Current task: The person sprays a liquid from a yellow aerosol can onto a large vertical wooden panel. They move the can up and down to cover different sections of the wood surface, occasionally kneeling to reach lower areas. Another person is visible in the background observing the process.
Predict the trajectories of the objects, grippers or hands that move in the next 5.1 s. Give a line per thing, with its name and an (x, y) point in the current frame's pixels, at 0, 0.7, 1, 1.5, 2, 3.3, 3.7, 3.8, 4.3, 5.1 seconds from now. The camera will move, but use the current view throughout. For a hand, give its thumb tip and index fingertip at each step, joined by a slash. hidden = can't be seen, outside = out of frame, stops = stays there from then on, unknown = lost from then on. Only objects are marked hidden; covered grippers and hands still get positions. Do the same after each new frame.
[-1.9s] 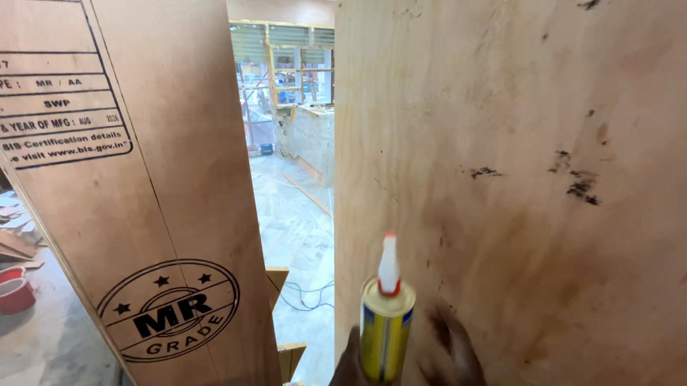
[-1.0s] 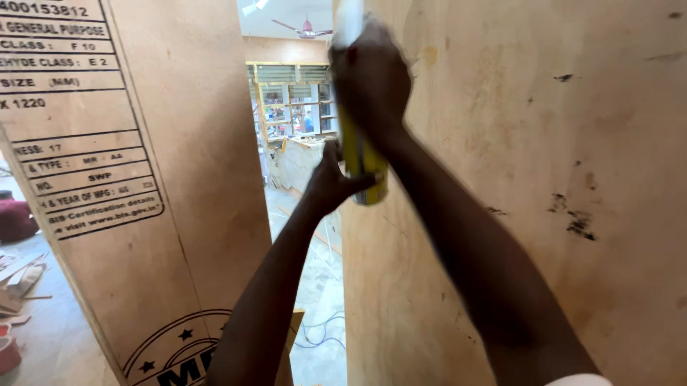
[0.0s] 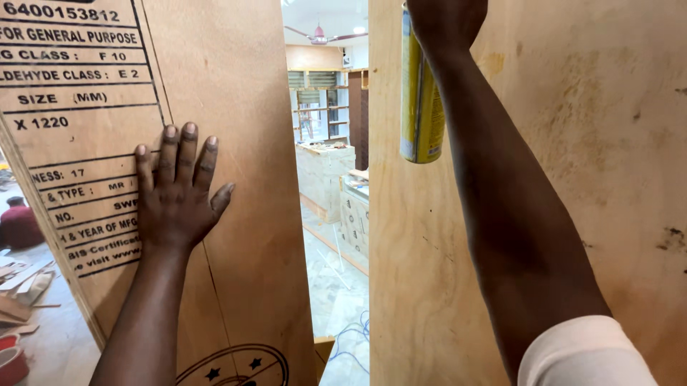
yellow spray can with white and red trigger nozzle: (422, 86) (411, 84) (405, 106) (393, 125) (404, 158) outside outside outside hidden hidden
left hand: (231, 184)/(212, 137) (264, 145)/(245, 113) (345, 130)/(344, 81) (352, 129)/(351, 83) (360, 144)/(346, 95) outside/(670, 43) outside outside unknown
right hand: outside/(431, 1) outside/(405, 5) (392, 16)/(408, 26) (375, 47)/(394, 41) (392, 81)/(413, 75) unknown

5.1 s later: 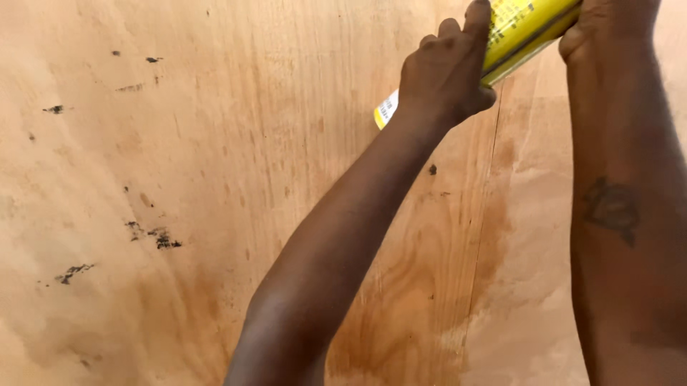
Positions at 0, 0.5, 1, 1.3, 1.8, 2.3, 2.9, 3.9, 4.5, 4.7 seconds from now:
yellow spray can with white and red trigger nozzle: (499, 45) (356, 29) (207, 81) (118, 101) outside outside (12, 195) (241, 198) (412, 201) (451, 199)
left hand: (482, 88)/(475, 6) (351, 78)/outside (215, 125)/(150, 36) (127, 150)/(43, 71) outside outside (56, 240)/outside (249, 247)/(205, 179) (394, 244)/(376, 177) (427, 241)/(414, 176)

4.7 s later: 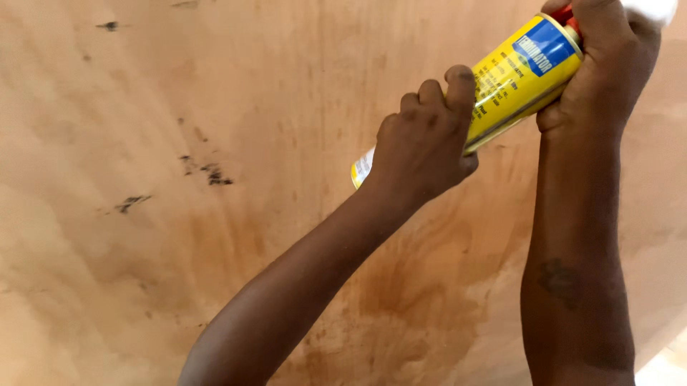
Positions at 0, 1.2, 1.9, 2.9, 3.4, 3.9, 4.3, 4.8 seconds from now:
yellow spray can with white and red trigger nozzle: (494, 99) (671, 40) (544, 189) (426, 236) (393, 253) (356, 251) (250, 248) (107, 268)
left hand: (462, 149)/(453, 74) (624, 89)/(644, 7) (521, 226)/(514, 165) (450, 274)/(400, 218) (421, 199)/(410, 175) (368, 189)/(361, 176) (228, 178)/(226, 162) outside/(33, 188)

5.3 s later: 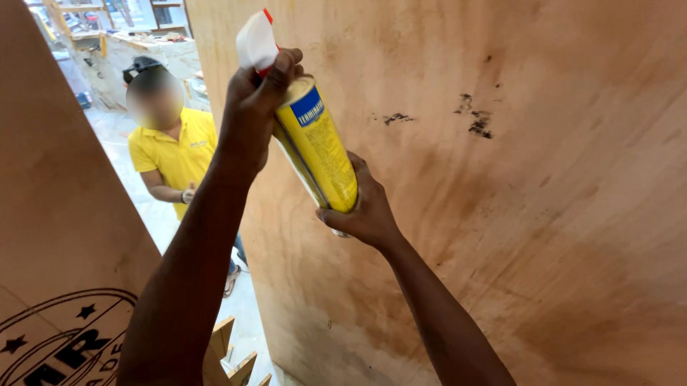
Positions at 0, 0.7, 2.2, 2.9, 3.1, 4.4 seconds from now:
yellow spray can with white and red trigger nozzle: (317, 150) (349, 235) outside outside outside outside
left hand: (278, 60)/(294, 63) (328, 179)/(337, 170) outside outside outside outside
right hand: (319, 210)/(340, 150) (346, 286)/(368, 232) outside outside outside outside

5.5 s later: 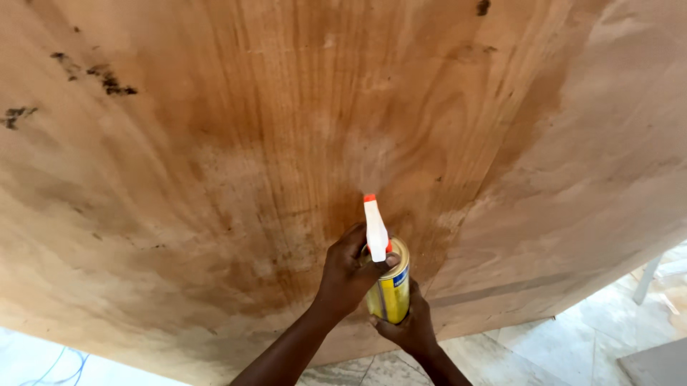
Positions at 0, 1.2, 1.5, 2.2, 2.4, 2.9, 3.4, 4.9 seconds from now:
yellow spray can with white and red trigger nozzle: (389, 287) (523, 249) outside (679, 68) (523, 173) (258, 304) (80, 364) (44, 361)
left hand: (397, 258)/(388, 236) (595, 217)/(577, 163) outside outside (566, 120)/(522, 83) (230, 280)/(215, 274) (11, 347)/(6, 340) outside
right hand: (374, 318)/(398, 274) (461, 265)/(520, 233) (575, 160)/(671, 118) (557, 112)/outside (464, 210)/(549, 178) (264, 327)/(279, 278) outside/(108, 330) (79, 375)/(66, 333)

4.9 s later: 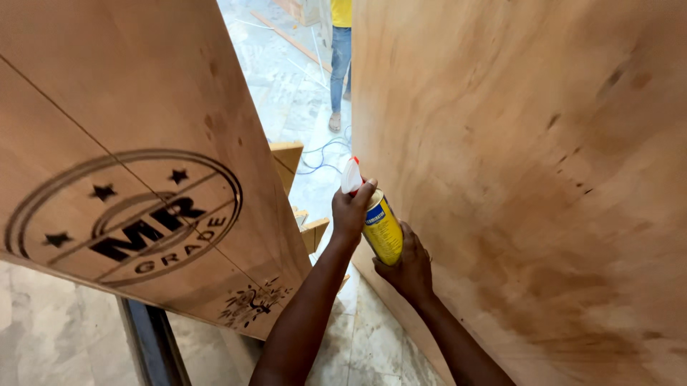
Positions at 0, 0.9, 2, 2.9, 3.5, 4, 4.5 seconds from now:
yellow spray can with white and red trigger nozzle: (381, 227) (491, 350) outside outside outside outside outside
left hand: (373, 182)/(372, 186) (511, 321)/(493, 305) outside outside outside outside outside
right hand: (376, 260)/(405, 220) (461, 366)/(503, 321) outside outside outside outside outside

